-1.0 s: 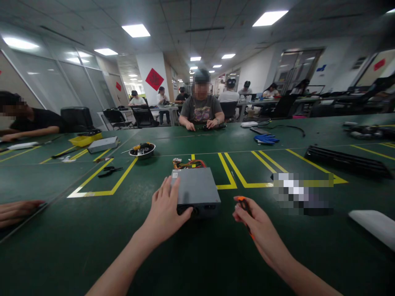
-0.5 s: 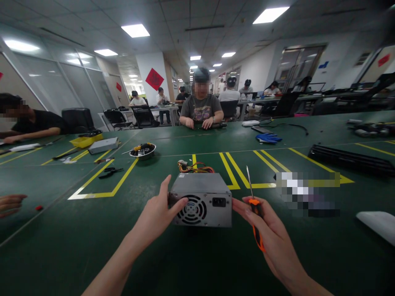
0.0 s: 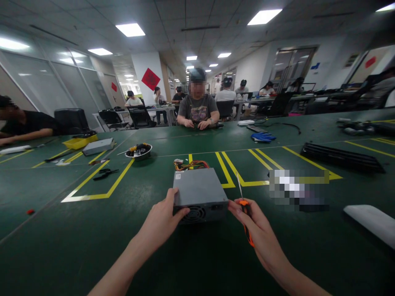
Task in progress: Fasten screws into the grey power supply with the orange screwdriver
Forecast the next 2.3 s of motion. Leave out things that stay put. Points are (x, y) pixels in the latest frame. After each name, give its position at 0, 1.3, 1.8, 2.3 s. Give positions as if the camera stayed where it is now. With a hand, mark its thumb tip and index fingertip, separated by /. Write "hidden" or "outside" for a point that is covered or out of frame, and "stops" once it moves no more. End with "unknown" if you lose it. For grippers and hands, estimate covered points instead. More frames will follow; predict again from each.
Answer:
orange screwdriver: (244, 208) (235, 247) (230, 242) (230, 241)
left hand: (183, 207)/(179, 193) (200, 213)/(206, 201) (202, 211)/(205, 202) (203, 209)/(205, 203)
right hand: (237, 205)/(234, 202) (247, 283)/(236, 253) (240, 277)/(229, 247) (246, 271)/(237, 272)

